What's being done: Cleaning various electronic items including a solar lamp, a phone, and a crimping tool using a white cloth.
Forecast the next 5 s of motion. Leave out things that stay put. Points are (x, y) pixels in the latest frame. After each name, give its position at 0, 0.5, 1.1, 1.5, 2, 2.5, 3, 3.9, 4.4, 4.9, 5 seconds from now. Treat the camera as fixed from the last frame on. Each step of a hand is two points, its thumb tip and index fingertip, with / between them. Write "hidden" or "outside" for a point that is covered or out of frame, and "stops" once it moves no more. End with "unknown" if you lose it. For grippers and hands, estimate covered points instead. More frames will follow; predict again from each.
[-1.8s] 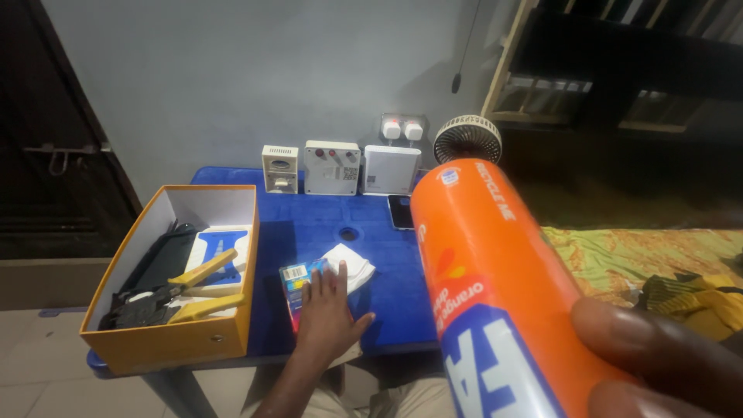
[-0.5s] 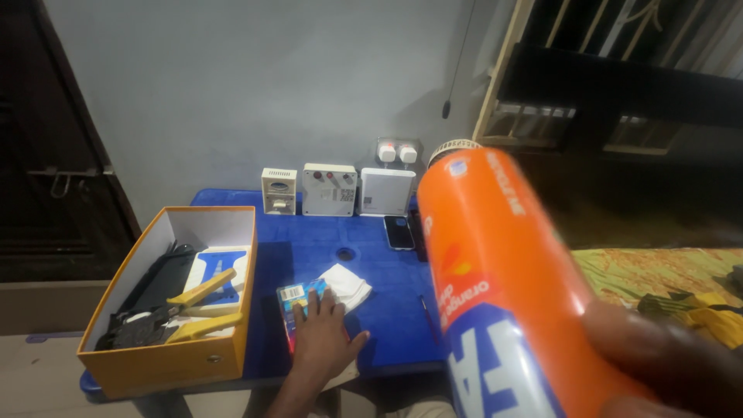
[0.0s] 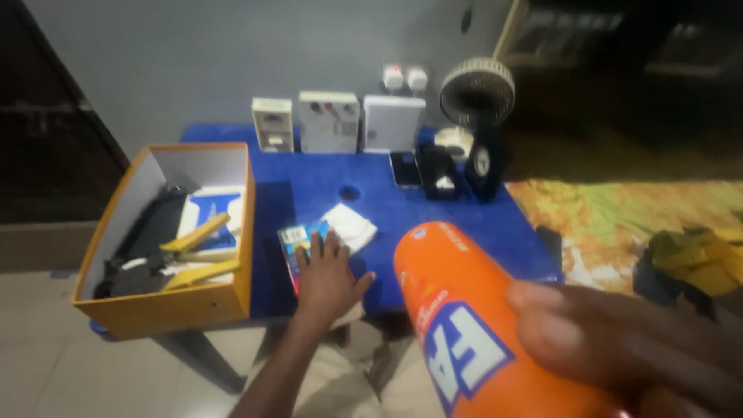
orange Fanta can: hidden (461, 257) (478, 219) stops
colourful Sony cassette box: (304, 258) (304, 258) (304, 258) (304, 258) (304, 258) (306, 263) (311, 267) (309, 268) (315, 274) (307, 273) (307, 273)
left hand: (372, 278)/(342, 246) (372, 276)/(343, 245) (371, 275)/(343, 244) (368, 274)/(338, 240) (349, 261)/(328, 235) (336, 279)/(325, 278) (335, 292)/(323, 279) (337, 293)/(324, 278) (294, 264)/(281, 248) (185, 210)/(175, 213) (187, 211)/(178, 209)

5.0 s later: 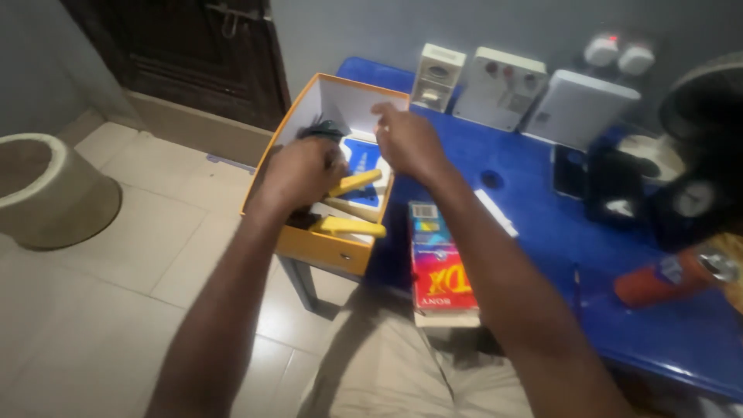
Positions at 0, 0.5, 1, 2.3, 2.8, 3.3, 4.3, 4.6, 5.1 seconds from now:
white cloth: (497, 214) (497, 214) (497, 214) (496, 231) (526, 240) (527, 256) (496, 292) (532, 251) (516, 275)
yellow and blue solar lamp: (361, 168) (362, 171) (377, 112) (455, 235) (462, 239) (480, 247) (488, 235) stops
left hand: (345, 165)/(336, 160) (345, 168)/(330, 152) (346, 158)/(325, 143) (433, 230)/(447, 232) (451, 240)/(465, 238) (470, 239)/(484, 238) (472, 231)/(488, 236) (478, 236)/(491, 237) (479, 235)/(493, 235)
right hand: (381, 125)/(379, 106) (368, 132)/(370, 130) (408, 74)/(411, 68) (494, 224)/(507, 211) (532, 244)/(539, 232) (523, 284)/(531, 239) (500, 322)/(503, 278) (517, 279)/(531, 234) (474, 314)/(511, 262)

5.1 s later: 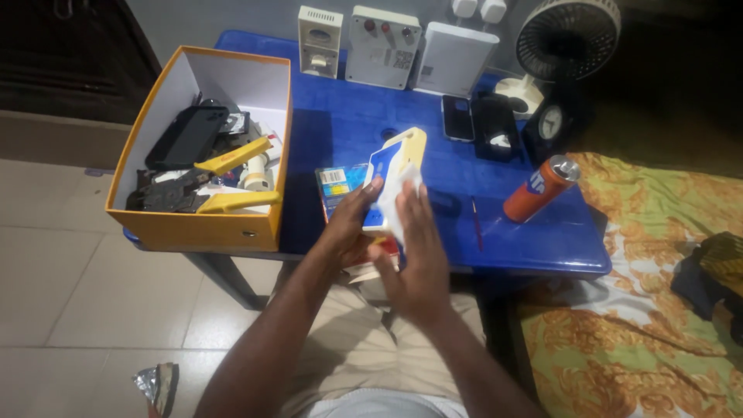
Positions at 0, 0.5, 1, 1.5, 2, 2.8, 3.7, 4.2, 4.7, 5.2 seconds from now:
white cloth: (398, 200) (420, 179) (429, 188) (423, 193) (414, 159) (391, 160) (393, 190) (414, 170) (420, 197) (423, 217)
yellow and blue solar lamp: (392, 182) (397, 190) (392, 182) (395, 191) (388, 196) (378, 194) (384, 206) (389, 216) (385, 215) (388, 221)
left hand: (376, 179)/(394, 179) (380, 189)/(388, 178) (383, 187)/(385, 172) (367, 180)/(394, 182) (364, 184)/(390, 184) (356, 177)/(387, 175) (389, 207)/(398, 198) (383, 199)/(400, 175) (380, 204)/(399, 180) (381, 210)/(407, 196)
right hand: (376, 247)/(401, 194) (402, 210)/(423, 168) (443, 214)/(441, 196) (428, 220)/(428, 198) (398, 190)/(401, 157) (365, 207)/(369, 164) (349, 261)/(359, 212) (393, 193)/(402, 148) (387, 219)/(417, 176) (427, 206)/(414, 184)

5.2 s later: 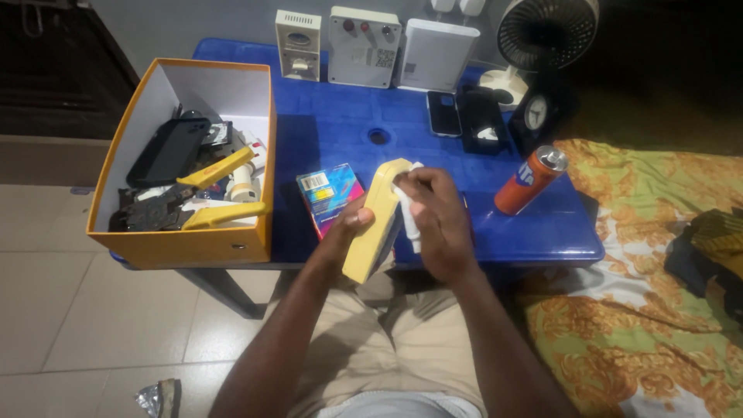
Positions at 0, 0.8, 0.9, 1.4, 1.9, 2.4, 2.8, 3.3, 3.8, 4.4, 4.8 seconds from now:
white cloth: (410, 215) (431, 199) (425, 206) (439, 198) (422, 214) (388, 245) (400, 167) (410, 210) (397, 156) (409, 156) (404, 170)
yellow and blue solar lamp: (376, 221) (379, 227) (382, 225) (385, 224) (381, 222) (380, 198) (384, 204) (380, 203) (375, 205) (387, 207) (391, 211)
left hand: (368, 210)/(395, 194) (377, 221)/(399, 189) (374, 221)/(401, 193) (382, 218)/(404, 184) (382, 218)/(388, 181) (362, 184)/(371, 168) (375, 188)/(368, 165) (386, 194)/(373, 178) (370, 184)/(374, 171) (374, 186)/(377, 178) (390, 196)/(383, 180)
right hand: (413, 204)/(399, 183) (416, 185)/(425, 179) (412, 192)/(417, 181) (427, 185)/(433, 179) (417, 205)/(426, 199) (380, 260)/(380, 236) (392, 179)/(400, 151) (400, 228)/(409, 198) (388, 189)/(393, 154) (424, 188)/(410, 163) (429, 177)/(418, 166)

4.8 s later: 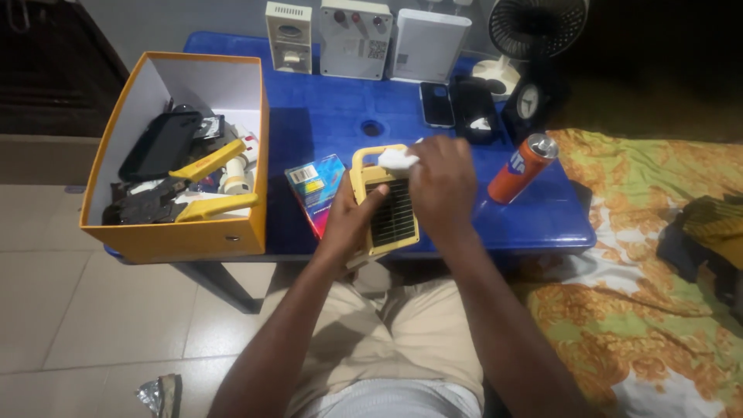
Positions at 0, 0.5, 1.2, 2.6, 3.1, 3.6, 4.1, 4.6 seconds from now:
white cloth: (397, 158) (389, 166) (394, 182) (389, 220) (410, 179) (405, 228) (426, 240) (406, 259)
yellow and blue solar lamp: (385, 201) (388, 206) (381, 203) (373, 190) (375, 186) (383, 178) (410, 186) (387, 211)
left hand: (383, 186)/(377, 170) (389, 194)/(382, 175) (378, 185)/(375, 174) (370, 180)/(366, 166) (377, 172)/(369, 154) (395, 184)/(369, 158) (432, 234)/(393, 162) (400, 237)/(381, 190)
right hand: (422, 165)/(411, 154) (391, 166)/(387, 159) (400, 200)/(399, 189) (383, 247)/(385, 215) (406, 193)/(413, 162) (408, 220)/(397, 203) (439, 217)/(415, 206) (423, 225)/(403, 221)

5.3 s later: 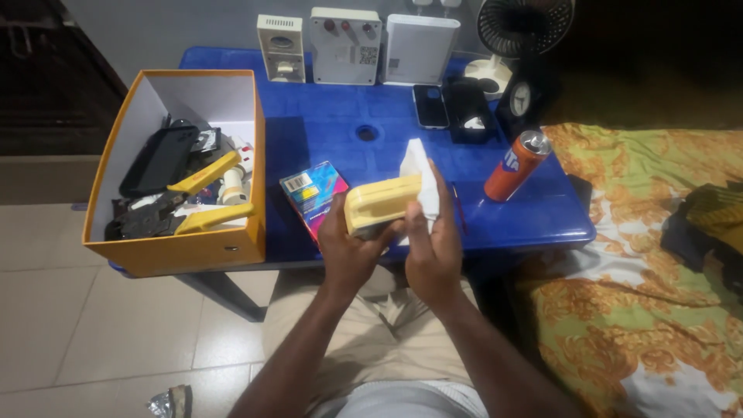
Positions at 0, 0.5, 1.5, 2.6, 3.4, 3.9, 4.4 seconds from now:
white cloth: (421, 178) (377, 187) (398, 162) outside (248, 28) (245, 43) (266, 40)
yellow and blue solar lamp: (383, 207) (377, 213) (350, 162) outside (223, 29) (225, 35) (225, 36)
left hand: (402, 221)/(368, 195) (377, 220)/(363, 197) (340, 171)/(319, 156) (196, 2)/outside (213, 37)/(200, 19) (216, 46)/(203, 30) (197, 33)/(188, 16)
right hand: (415, 204)/(424, 166) (360, 223)/(357, 184) (369, 168)/(380, 139) outside (235, 23)/(241, 12) (234, 40)/(241, 27) (252, 35)/(262, 33)

